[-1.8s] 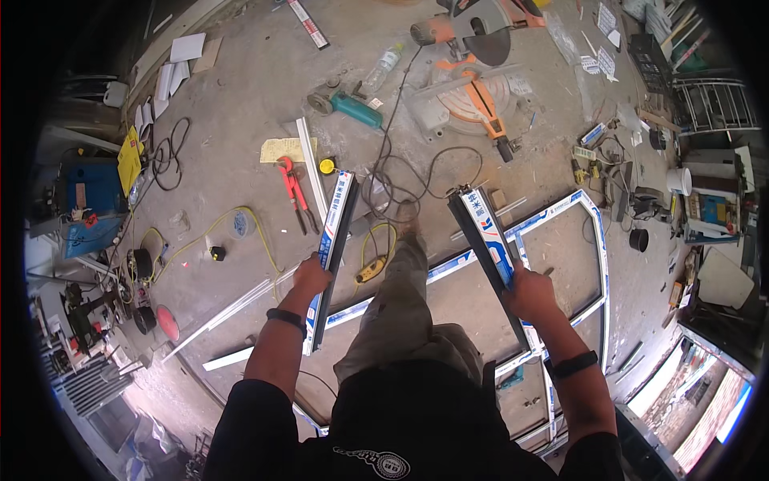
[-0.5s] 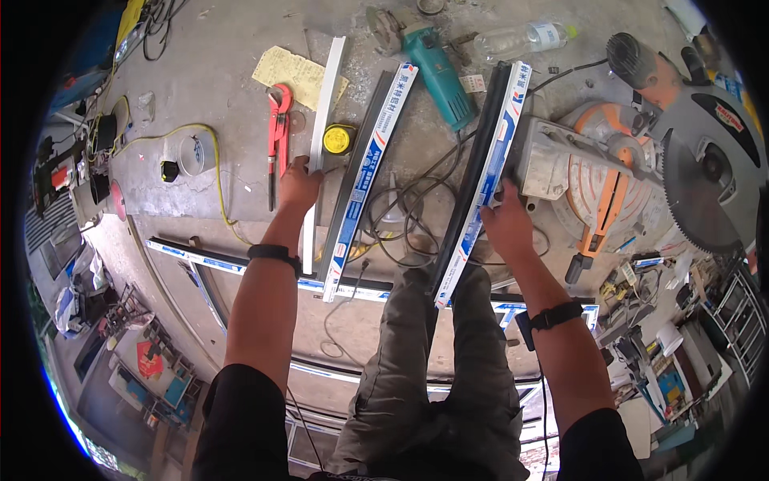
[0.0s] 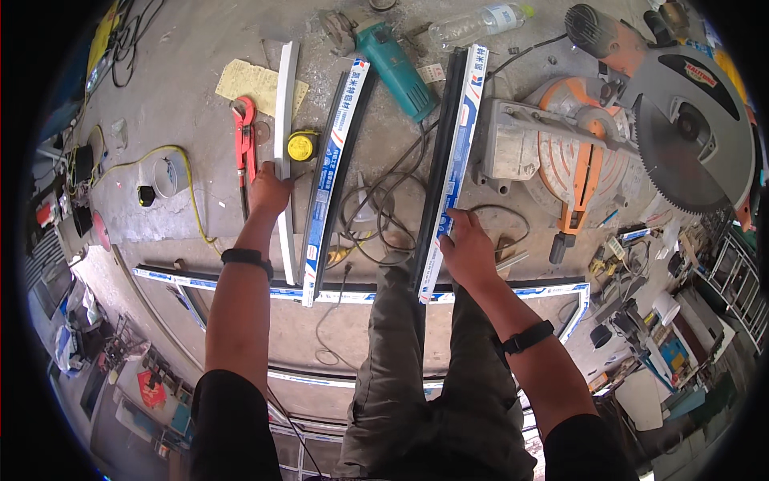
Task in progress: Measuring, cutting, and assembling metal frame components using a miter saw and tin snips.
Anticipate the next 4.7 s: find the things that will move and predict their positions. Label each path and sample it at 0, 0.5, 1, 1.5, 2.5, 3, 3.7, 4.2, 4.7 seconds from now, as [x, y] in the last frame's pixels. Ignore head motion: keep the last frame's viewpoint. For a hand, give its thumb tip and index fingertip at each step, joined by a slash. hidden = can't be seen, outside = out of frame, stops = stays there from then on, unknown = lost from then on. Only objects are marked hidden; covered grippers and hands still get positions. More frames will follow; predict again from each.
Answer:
white metal trim strip: [282, 156] [282, 154] [533, 266] [584, 268] [622, 206] [620, 158] [614, 138] [622, 147] [617, 148]
white metal trim strip: [287, 158] [274, 163] [456, 259] [291, 145] [286, 139] stops
orange and grey miter saw: [655, 132] [655, 132] [655, 132] [655, 132] [655, 132] [682, 155] [684, 163] [679, 191] [676, 199]
left hand: [287, 179]/[270, 165] [266, 185]/[270, 191] [382, 301]/[371, 289] [279, 187]/[258, 161] [503, 208]/[518, 183] [486, 153]/[466, 133] [490, 143]/[470, 93] stops
right hand: [446, 236]/[453, 209] [437, 249]/[440, 222] [441, 233]/[434, 218] [546, 210]/[543, 211] [567, 223]/[574, 205] unknown

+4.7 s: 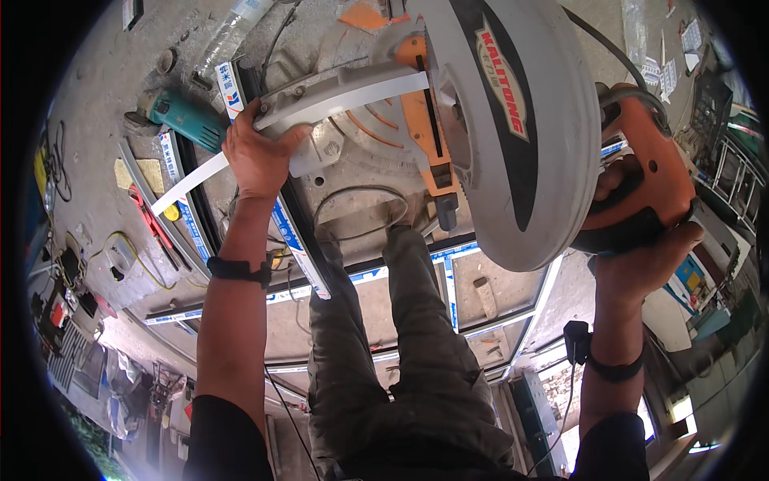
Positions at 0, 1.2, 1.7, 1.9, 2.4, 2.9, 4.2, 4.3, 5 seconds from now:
orange and grey miter saw: [517, 126] [511, 140] [506, 142] [505, 138] [515, 131] [508, 134] [500, 134] [510, 133] [498, 136]
right hand: [706, 241]/[629, 155] [690, 252]/[622, 163] [676, 270]/[617, 169] [674, 255]/[615, 167] [697, 241]/[628, 164] [682, 249]/[618, 171] [681, 249]/[616, 169] [679, 252]/[616, 171] [655, 261]/[600, 178]

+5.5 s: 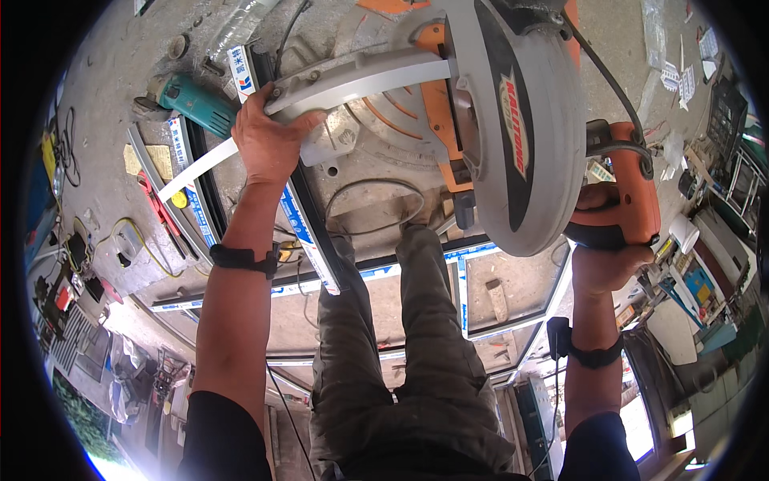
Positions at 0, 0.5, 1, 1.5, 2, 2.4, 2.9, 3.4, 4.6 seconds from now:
white metal trim strip: [296, 106] [297, 103] [296, 107] [295, 108] [297, 107] [296, 107] [297, 108] [296, 107] [245, 301]
orange and grey miter saw: [511, 126] [505, 123] [535, 117] [531, 122] [530, 125] [531, 126] [523, 126] [509, 126] [536, 4]
left hand: [322, 115]/[269, 85] [323, 113]/[270, 84] [322, 116]/[271, 85] [322, 115]/[271, 86] [322, 116]/[270, 86] [321, 116]/[270, 87] [321, 114]/[270, 86] [321, 116]/[268, 86] [257, 312]/[248, 299]
right hand: [656, 263]/[599, 188] [648, 260]/[599, 183] [706, 256]/[646, 167] [699, 257]/[638, 173] [696, 260]/[635, 175] [698, 262]/[636, 177] [680, 265]/[621, 182] [652, 262]/[598, 187] unknown

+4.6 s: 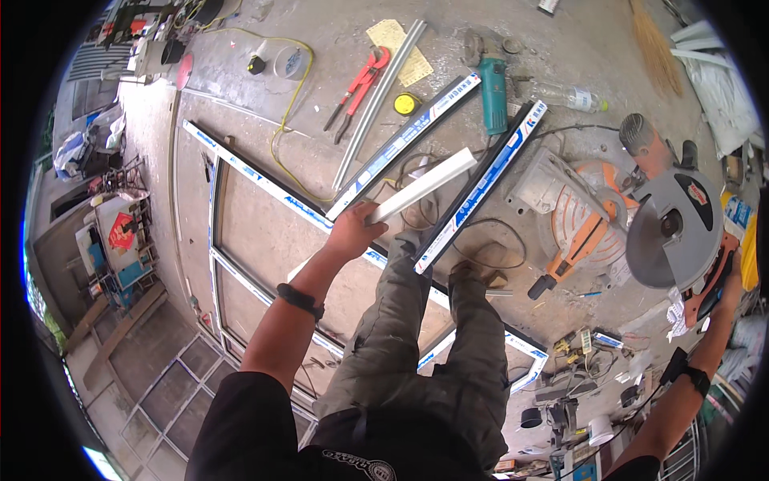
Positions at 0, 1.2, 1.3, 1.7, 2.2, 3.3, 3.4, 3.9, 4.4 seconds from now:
wide dark frame profile with blue-white film: [484, 184] [494, 176] [494, 175] [475, 195] [426, 161] [225, 156] [253, 148] [406, 133] [387, 141]
white metal trim strip: [380, 213] [542, 218] [544, 221] [463, 210] [434, 355] [536, 37] [525, 63] [507, 146] [485, 139]
left hand: [383, 229]/[380, 214] [476, 234]/[470, 193] [480, 229]/[473, 190] [453, 213]/[453, 196] [385, 210]/[411, 180] [296, 169]/[303, 149] [332, 163]/[331, 150] [461, 168]/[440, 158] [464, 179]/[447, 161]
right hand: [735, 248]/[723, 249] [501, 303]/[514, 302] [498, 304]/[512, 305] [498, 323]/[514, 307] [608, 356]/[614, 339] [507, 223]/[540, 191] [504, 228]/[533, 195] [528, 286]/[550, 270] [519, 266]/[533, 246]

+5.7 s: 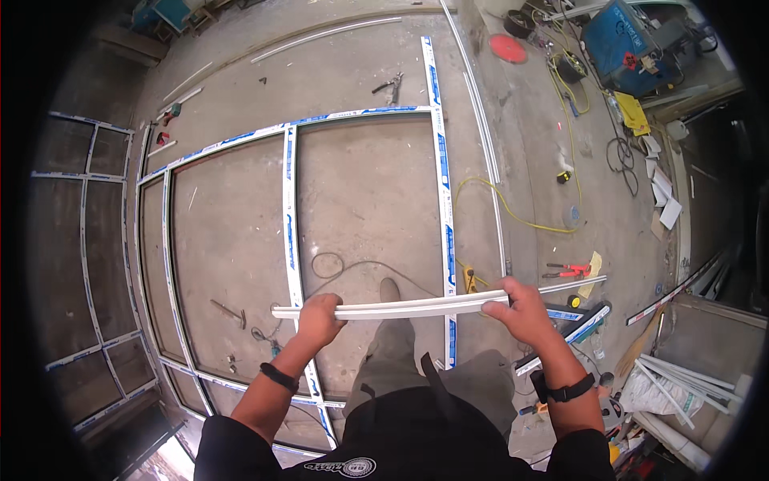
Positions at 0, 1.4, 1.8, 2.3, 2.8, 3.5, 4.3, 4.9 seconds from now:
white metal trim strip: [396, 309] [268, 181] [254, 211] [258, 202] [266, 121] outside outside [466, 4]
tin snips with dark handles: [395, 87] [395, 87] [395, 87] [412, 96] [379, 72] outside outside [417, 129]
left hand: [343, 319]/[338, 306] [272, 196]/[264, 210] [248, 223]/[244, 233] [260, 210]/[254, 218] [263, 134]/[258, 136] [313, 4]/[327, 8] outside outside
right hand: [487, 305]/[494, 292] [419, 77]/[424, 77] [399, 86]/[404, 88] [408, 115]/[421, 113] [386, 88]/[393, 92] [327, 23]/[345, 21] [365, 17]/[434, 3] [350, 178]/[413, 139]

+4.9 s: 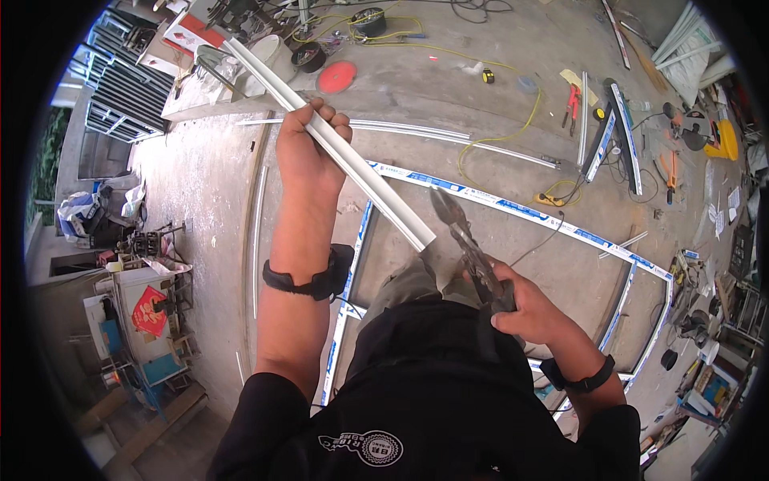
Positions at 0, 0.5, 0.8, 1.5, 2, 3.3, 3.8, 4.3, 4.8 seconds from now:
white metal trim strip: [335, 146] [339, 98] [353, 86] [391, 80] [398, 72] [405, 68] [410, 68] stops
left hand: [310, 108]/[323, 100] [318, 58]/[328, 56] [337, 49]/[344, 49] [384, 39]/[389, 41] [394, 32]/[400, 32] [402, 26]/[408, 28] [407, 27]/[413, 28] stops
right hand: [497, 319]/[476, 255] [475, 328]/[476, 256] [474, 318]/[481, 250] [492, 309]/[503, 244] stops

